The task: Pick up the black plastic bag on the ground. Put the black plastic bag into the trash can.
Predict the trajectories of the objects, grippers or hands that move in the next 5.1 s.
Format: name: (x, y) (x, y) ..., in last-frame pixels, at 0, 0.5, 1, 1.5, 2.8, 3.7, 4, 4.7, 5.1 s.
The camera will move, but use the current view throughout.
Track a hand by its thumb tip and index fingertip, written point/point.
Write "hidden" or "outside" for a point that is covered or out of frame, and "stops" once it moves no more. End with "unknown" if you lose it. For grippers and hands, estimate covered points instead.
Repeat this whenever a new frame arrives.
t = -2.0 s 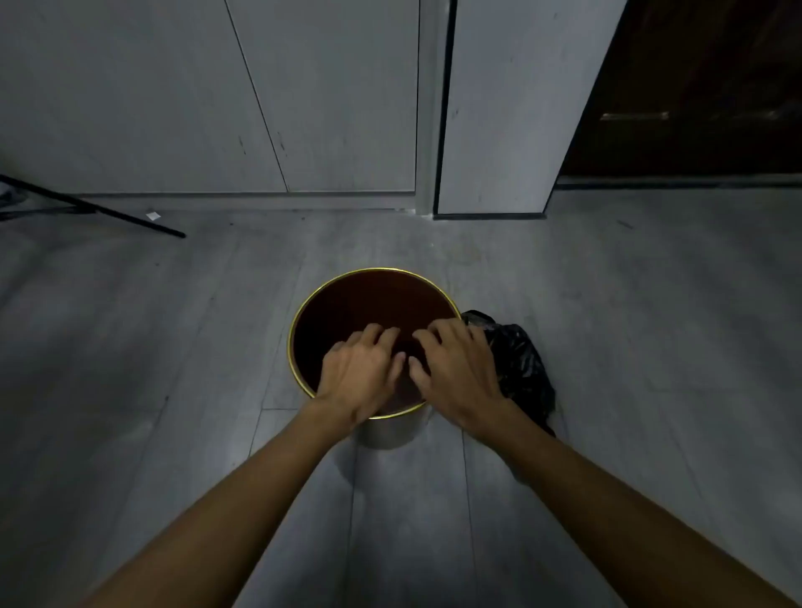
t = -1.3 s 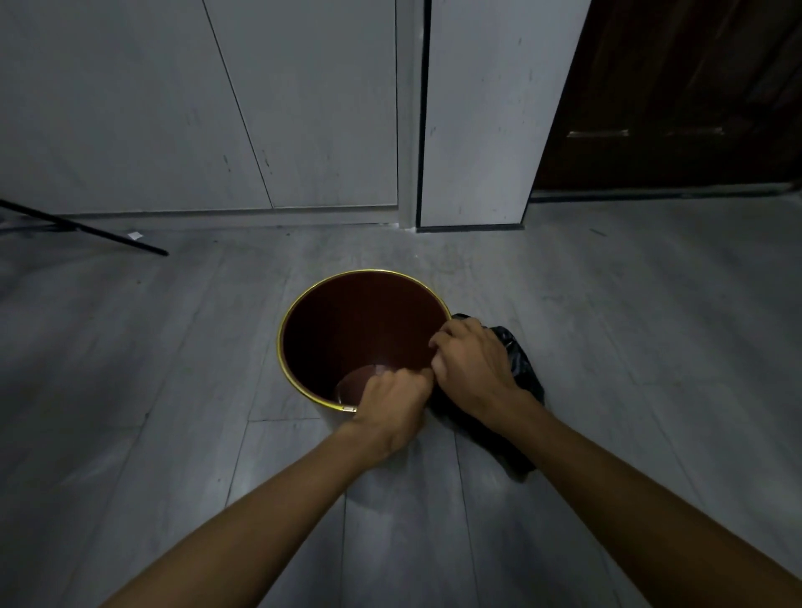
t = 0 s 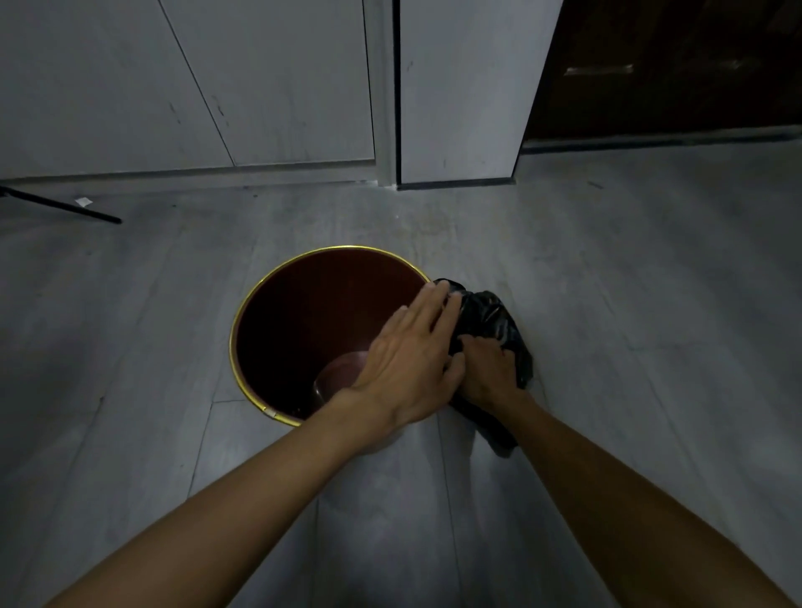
black plastic bag: (494, 338) (497, 341) (480, 332) (479, 171) (362, 285) (325, 242) (317, 256) (306, 256) (289, 109)
left hand: (462, 348)/(457, 284) (472, 355)/(469, 291) (468, 344)/(450, 286) (414, 198)/(392, 158) (332, 248)/(332, 221) (246, 210)/(246, 225) (268, 214)/(240, 192) (272, 220)/(272, 212) (274, 147)/(186, 56)
right hand: (447, 358)/(461, 351) (442, 377)/(458, 363) (498, 327)/(502, 339) (417, 184)/(428, 195) (342, 257)/(352, 257) (439, 244)/(432, 229) (374, 236)/(383, 238) (377, 232)/(361, 203) (380, 130)/(402, 70)

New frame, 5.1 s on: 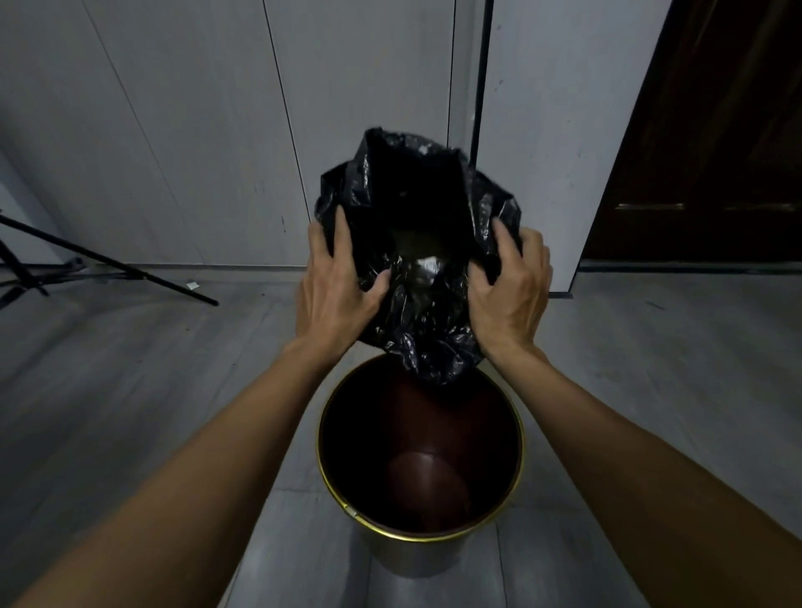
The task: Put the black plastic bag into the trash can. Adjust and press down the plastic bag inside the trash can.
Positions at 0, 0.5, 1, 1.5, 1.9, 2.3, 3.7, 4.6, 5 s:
black plastic bag: (417, 251) (414, 282) (413, 225) (419, 330) (418, 320) (407, 321) (415, 402) (415, 419) (416, 436)
left hand: (387, 269)/(338, 206) (373, 330)/(358, 286) (393, 293)/(375, 250) (356, 359)/(362, 352) (367, 353)/(331, 298) (360, 371)/(354, 361) (391, 535)/(399, 517) (356, 591)/(359, 589) (351, 450)/(342, 460)
right hand: (475, 262)/(497, 220) (458, 325)/(482, 288) (452, 282)/(471, 238) (485, 348)/(487, 351) (452, 354)/(482, 329) (429, 365)/(453, 317) (517, 514)/(500, 495) (526, 528)/(494, 523) (453, 264)/(473, 233)

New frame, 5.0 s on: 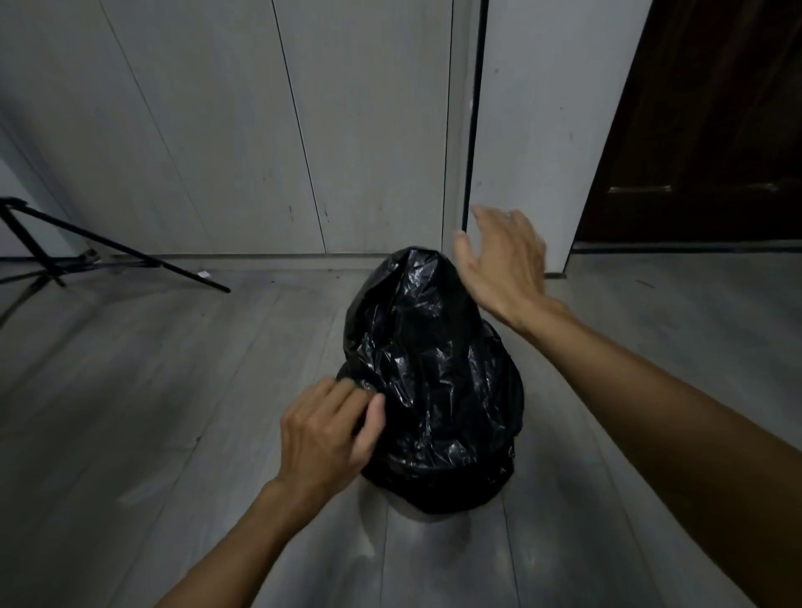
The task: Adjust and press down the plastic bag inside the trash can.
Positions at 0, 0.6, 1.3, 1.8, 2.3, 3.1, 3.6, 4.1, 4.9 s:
black plastic bag: (431, 380) (430, 382) (439, 391) (435, 401) (430, 407) (442, 407) (437, 410) (440, 409) (434, 415)
left hand: (377, 391)/(368, 402) (381, 412)/(388, 395) (413, 402)/(402, 346) (412, 403)/(402, 367) (401, 395)/(396, 389) (379, 367)/(368, 344) (379, 370)/(351, 339) (381, 348)/(373, 338) (347, 349)/(375, 368)
right hand: (460, 234)/(476, 208) (392, 381)/(392, 324) (406, 450)/(406, 405) (417, 458)/(417, 425) (432, 396)/(435, 390) (417, 447)/(415, 393) (409, 408)/(422, 398) (470, 330)/(479, 334) (510, 341)/(486, 364)

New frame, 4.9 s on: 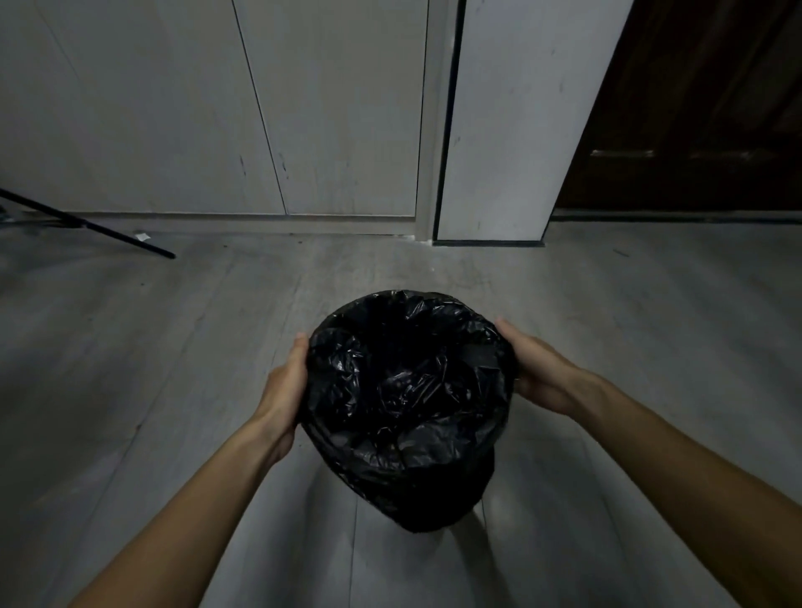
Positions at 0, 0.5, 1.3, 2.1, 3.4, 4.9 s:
left hand: (306, 329)/(341, 351) (297, 336)/(327, 355) (326, 334)/(349, 342) (336, 345)/(324, 334) (329, 312)/(344, 331) (338, 334)/(309, 331)
right hand: (495, 318)/(466, 342) (456, 295)/(453, 293) (394, 453)/(398, 432) (486, 301)/(486, 278) (477, 348)/(479, 356) (498, 354)/(488, 324)

